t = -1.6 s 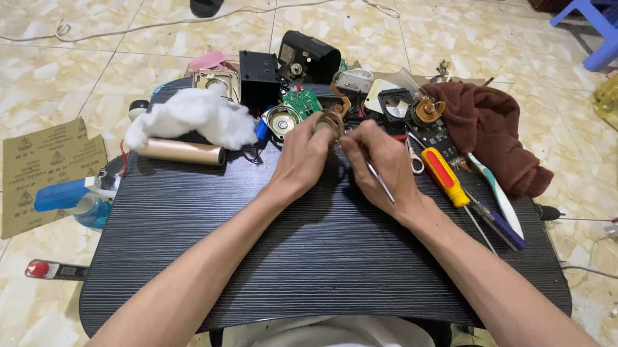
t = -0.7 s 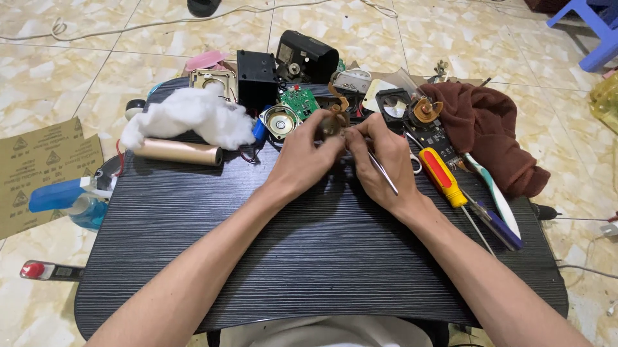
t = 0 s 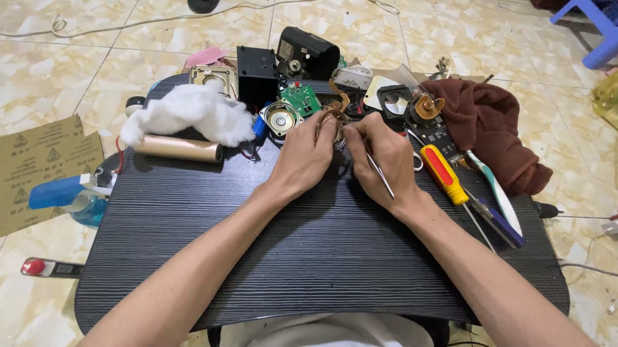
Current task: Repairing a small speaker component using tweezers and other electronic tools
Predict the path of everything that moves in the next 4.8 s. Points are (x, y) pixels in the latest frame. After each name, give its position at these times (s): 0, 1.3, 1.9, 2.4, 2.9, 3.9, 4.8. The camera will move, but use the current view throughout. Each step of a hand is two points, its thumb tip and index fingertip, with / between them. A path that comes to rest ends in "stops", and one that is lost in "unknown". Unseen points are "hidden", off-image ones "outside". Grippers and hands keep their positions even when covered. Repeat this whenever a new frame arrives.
small round metal speaker driver: (334, 128) (322, 125) (326, 128) (334, 132) (325, 129) (328, 135) (328, 136)
metal tweezers: (375, 170) (374, 171) (381, 170) (402, 144) (395, 137) (387, 136) (386, 136)
left hand: (334, 120)/(338, 132) (323, 115)/(326, 138) (327, 116)/(328, 142) (337, 117)/(336, 143) (330, 116)/(326, 107) (333, 122)/(343, 125) (333, 123)/(342, 129)
right hand: (349, 129)/(353, 135) (335, 140)/(338, 142) (342, 142)/(343, 141) (362, 126)/(355, 125) (357, 126)/(358, 119) (353, 133)/(357, 125) (353, 133)/(355, 124)

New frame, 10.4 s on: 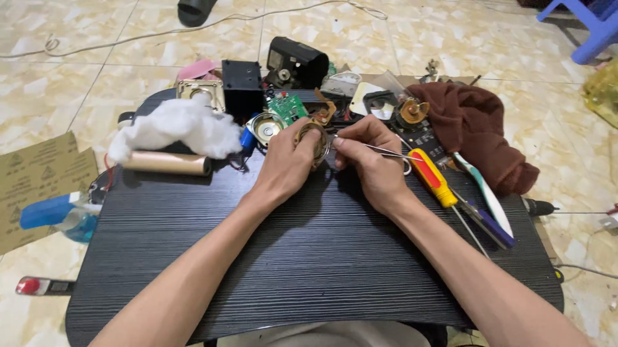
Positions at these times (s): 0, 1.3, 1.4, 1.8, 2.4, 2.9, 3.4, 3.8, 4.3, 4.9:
small round metal speaker driver: (311, 144) (312, 138) (312, 138) (317, 140) (319, 144) (318, 143) (305, 127) (304, 130) (309, 136) (319, 142)
metal tweezers: (373, 148) (371, 148) (369, 148) (377, 147) (380, 152) (376, 153) (338, 166) (345, 182) (358, 177) (347, 163)
left hand: (316, 132)/(322, 142) (319, 129)/(321, 128) (324, 132)/(322, 131) (323, 128)/(325, 143) (325, 135)/(323, 165) (322, 131)/(321, 152) (305, 119)/(308, 122) (311, 123)/(307, 121) (318, 130)/(317, 126) (328, 138)/(331, 129)
right hand: (336, 141)/(340, 135) (332, 140)/(333, 131) (331, 142)/(332, 132) (341, 134)/(342, 126) (339, 140)/(342, 133) (337, 138)/(338, 130) (317, 146)/(316, 140) (340, 153)/(337, 156) (365, 153)/(345, 151) (350, 154)/(336, 148)

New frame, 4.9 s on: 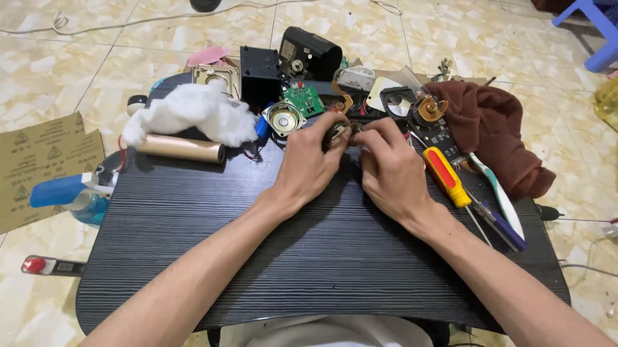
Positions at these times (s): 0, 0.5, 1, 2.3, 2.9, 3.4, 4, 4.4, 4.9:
metal tweezers: (364, 157) hidden hidden (257, 144) hidden hidden (255, 174) (259, 156) (276, 147)
left hand: (347, 131)/(351, 122) (343, 130)/(343, 118) (334, 122)/(337, 121) (244, 155)/(242, 120) (231, 148)/(228, 117) (230, 146)/(230, 111) (227, 139)/(228, 112) (228, 143)/(235, 117) (231, 145)/(237, 119)
right hand: (368, 148)/(354, 141) (368, 157)/(353, 148) (378, 155)/(359, 144) (259, 150)/(257, 143) (255, 152)/(257, 146) (264, 145)/(258, 139) (258, 144)/(258, 137) (269, 156)/(269, 155) (274, 150)/(281, 143)

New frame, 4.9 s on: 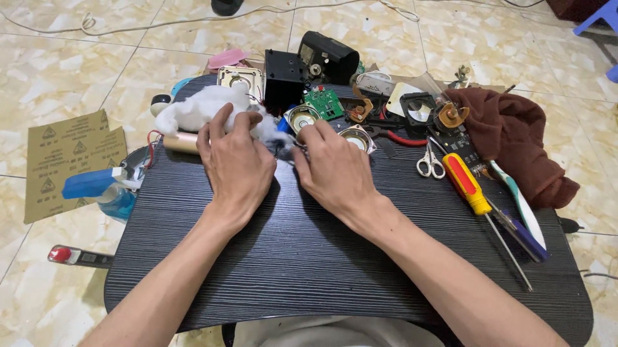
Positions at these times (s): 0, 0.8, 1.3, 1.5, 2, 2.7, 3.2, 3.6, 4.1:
metal tweezers: (296, 147) (276, 140) (277, 135) (282, 131) (294, 123) (311, 111) (319, 131) (314, 139) (319, 130)
small tuft of white cotton: hidden hidden hidden hidden hidden (305, 99) (315, 124) (309, 134) (308, 126)
left hand: (252, 145)/(259, 119) (251, 146)/(259, 122) (256, 147)/(258, 121) (256, 147)/(258, 121) (252, 147)/(252, 125) (264, 146)/(254, 125) (308, 150)/(323, 113) (305, 134)/(313, 126) (308, 124)/(302, 130)
right hand: (295, 150)/(302, 144) (280, 144)/(287, 150) (280, 139)/(290, 143) (270, 140)/(288, 155) (265, 137)/(276, 149) (310, 113)/(313, 127) (323, 132)/(325, 139) (311, 145)/(324, 157) (320, 132)/(318, 148)

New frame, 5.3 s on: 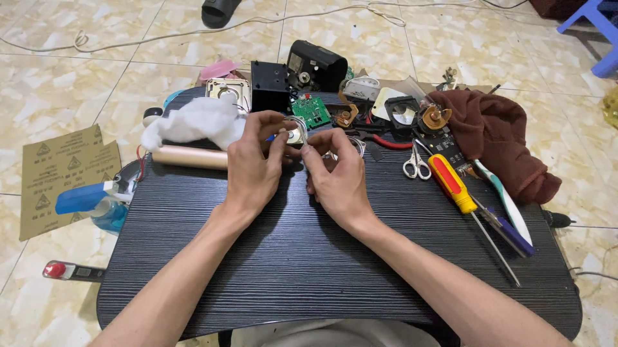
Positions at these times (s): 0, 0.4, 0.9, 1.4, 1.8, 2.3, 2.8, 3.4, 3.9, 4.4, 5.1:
metal tweezers: (304, 143) (303, 143) (298, 146) (297, 146) (299, 146) (302, 147) (309, 153) (350, 146) (349, 144) (347, 146) (349, 137)
small tuft of white cotton: (295, 134) (295, 130) (290, 131) (287, 129) (288, 130) (292, 130) (299, 139) (330, 130) (335, 130) (334, 133) (337, 128)
left hand: (283, 135)/(281, 119) (290, 127)/(289, 125) (284, 133)/(287, 119) (283, 132)/(281, 121) (286, 133)/(282, 120) (287, 130)/(286, 124) (294, 139)/(299, 133) (322, 129)/(323, 127) (331, 131)/(332, 126) (329, 133)/(332, 127) (336, 138)/(321, 118)
right hand: (308, 147)/(309, 143) (306, 149)/(307, 142) (301, 153)/(300, 144) (300, 156)/(296, 139) (302, 156)/(298, 139) (304, 155)/(299, 139) (315, 165)/(308, 148) (357, 157)/(349, 143) (356, 152)/(346, 138) (355, 157)/(344, 143) (357, 147)/(352, 139)

